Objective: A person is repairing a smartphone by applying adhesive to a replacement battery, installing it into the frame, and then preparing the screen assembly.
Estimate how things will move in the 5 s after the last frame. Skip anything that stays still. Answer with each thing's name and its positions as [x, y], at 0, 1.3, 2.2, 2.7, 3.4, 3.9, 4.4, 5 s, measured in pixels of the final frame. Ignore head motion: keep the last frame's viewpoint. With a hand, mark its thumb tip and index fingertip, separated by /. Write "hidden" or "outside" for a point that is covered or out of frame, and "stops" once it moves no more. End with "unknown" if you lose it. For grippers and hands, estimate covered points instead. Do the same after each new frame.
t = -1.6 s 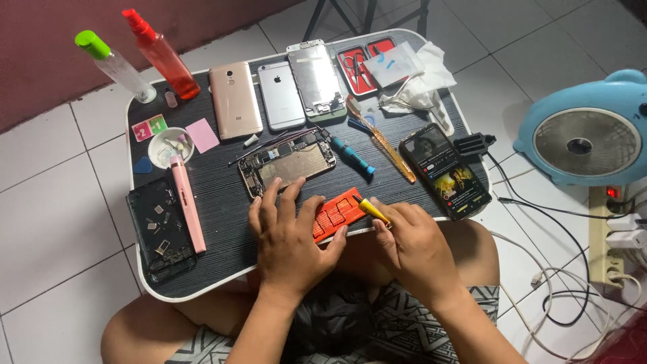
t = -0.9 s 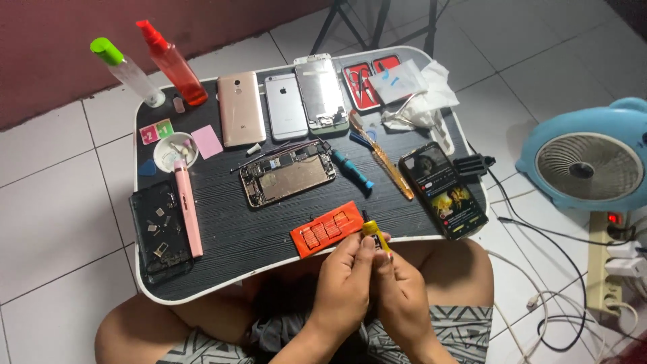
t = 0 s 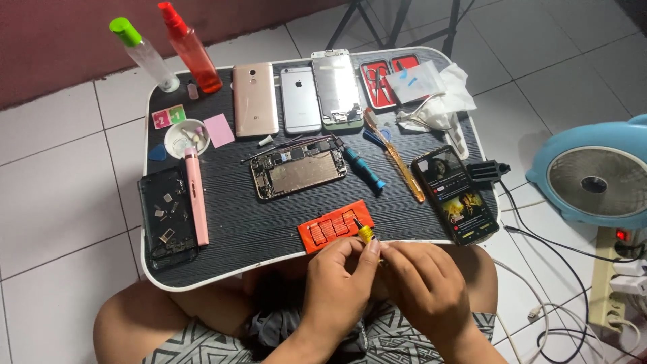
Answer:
left hand: [376, 243]/[375, 264] [341, 245]/[329, 209] stops
right hand: [382, 263]/[384, 248] [384, 235]/[389, 253] stops

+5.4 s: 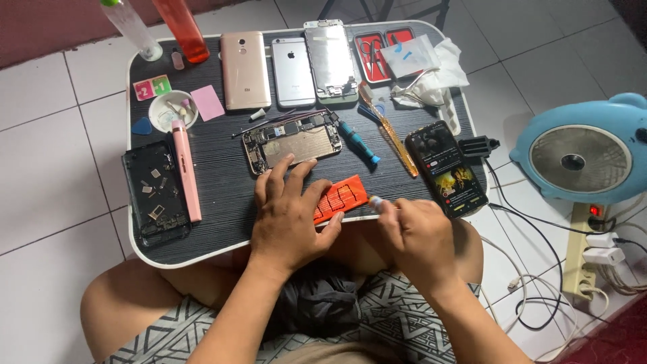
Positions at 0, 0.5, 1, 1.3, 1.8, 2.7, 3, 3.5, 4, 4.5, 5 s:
yellow glue tube: [382, 206] [330, 234] [273, 251] [264, 246] [245, 251] [248, 243] [292, 246] [306, 259] [306, 265] [302, 280] [294, 266]
small white glue cap: [257, 114] [257, 114] [257, 114] hidden hidden hidden [317, 195] [327, 214] [328, 216] [323, 221] [321, 241]
left hand: [339, 217]/[327, 186] [325, 235]/[348, 226] [270, 257]/[288, 229] [259, 259]/[274, 224] [240, 266]/[250, 226] [245, 247]/[256, 216] [289, 253]/[305, 218] [306, 266]/[317, 231] [302, 268]/[319, 233] [302, 264]/[320, 236] [311, 270]/[287, 241]
right hand: [382, 205]/[393, 229] [356, 248]/[321, 264] [360, 102]/[362, 95] [264, 109]/[260, 117] [258, 97]/[268, 106] [266, 149]/[261, 144] [328, 190]/[330, 178] [338, 208]/[340, 200] [341, 210]/[340, 201] [331, 217]/[333, 205] [307, 243]/[321, 252]

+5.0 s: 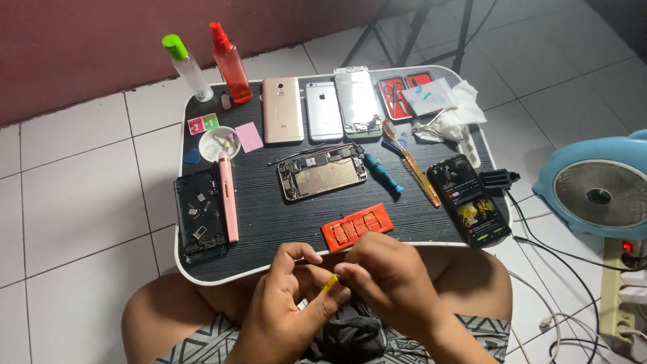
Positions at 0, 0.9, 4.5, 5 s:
yellow glue tube: [328, 287] [332, 301] [254, 151] [254, 151]
small white glue cap: [353, 264] [348, 298] [265, 166] [265, 166]
left hand: [343, 291]/[320, 264] [329, 265]/[327, 247] unknown
right hand: [341, 265]/[353, 275] [344, 288]/[358, 281] [354, 300]/[331, 285] unknown

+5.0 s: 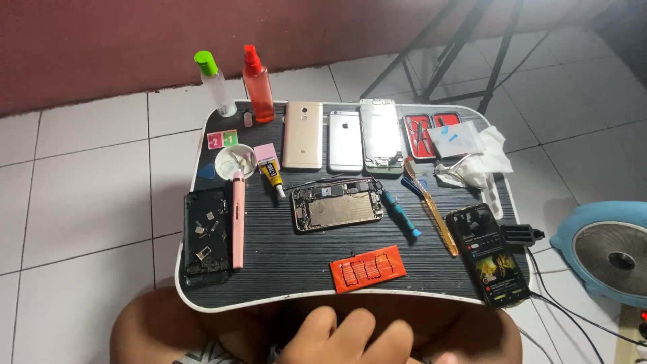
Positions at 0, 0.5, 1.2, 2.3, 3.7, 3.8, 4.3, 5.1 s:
orange and white phone battery: [368, 269] [368, 269] [374, 280] [406, 270] [493, 247] [486, 243] [376, 222] [339, 213]
left hand: [433, 359]/[432, 350] [315, 320]/[289, 322] [348, 305]/[343, 243] [374, 310]/[331, 232] [365, 242]/[357, 200] [364, 241]/[356, 201] [327, 245]/[317, 177] [314, 239]/[299, 179]

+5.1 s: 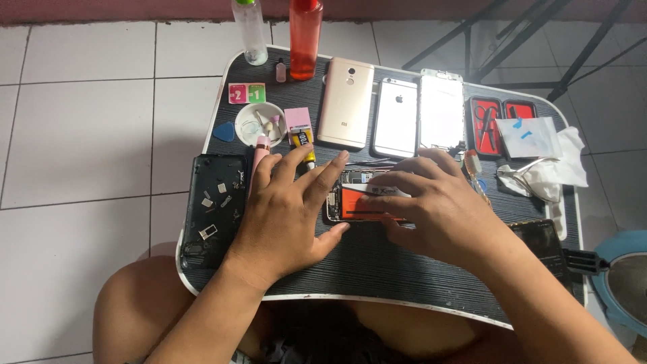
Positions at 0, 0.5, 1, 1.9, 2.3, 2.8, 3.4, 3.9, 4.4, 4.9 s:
orange and white phone battery: [382, 204] [382, 205] [372, 202] [386, 198] [386, 199] [386, 196] [385, 196] [380, 205] [376, 205] [369, 203]
left hand: [345, 230]/[344, 155] [346, 227]/[348, 160] [354, 215]/[353, 195] [355, 211]/[357, 192] [355, 210]/[358, 190] [353, 208]/[357, 190] [350, 209]/[356, 194] [395, 236]/[399, 202] [394, 241]/[398, 207] [388, 246]/[387, 213]
right hand: [384, 222]/[364, 208] [383, 217]/[361, 209] [382, 217]/[362, 206] [427, 220]/[441, 216] [426, 206]/[439, 202] [443, 220]/[426, 215] [439, 219]/[424, 202] [427, 230]/[412, 222] [425, 230]/[410, 223] [400, 218]/[396, 190]

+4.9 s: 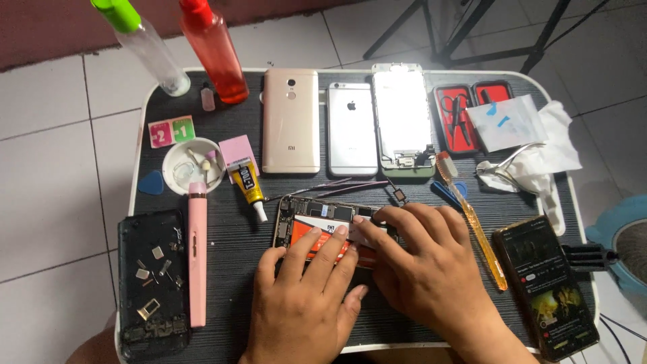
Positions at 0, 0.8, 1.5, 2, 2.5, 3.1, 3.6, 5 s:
orange and white phone battery: [332, 241] [335, 241] [334, 241] [334, 242] [332, 241] [331, 238] [332, 239] [352, 242]
opened phone frame with circuit board: [330, 230] [333, 230] [332, 231] [332, 231] [331, 231] [331, 229] [331, 230] [347, 232]
left hand: [361, 286]/[354, 249] [359, 290]/[355, 252] [360, 292]/[354, 254] [356, 292]/[350, 262] [360, 294]/[353, 257] [360, 291]/[352, 252] [360, 289]/[352, 251] [363, 258]/[355, 221]
right hand: [370, 251]/[358, 222] [369, 253]/[358, 225] [362, 247]/[358, 224] [364, 247]/[357, 223] [364, 252]/[357, 225] [364, 246]/[354, 220] [364, 245]/[354, 220] [369, 258]/[384, 241]

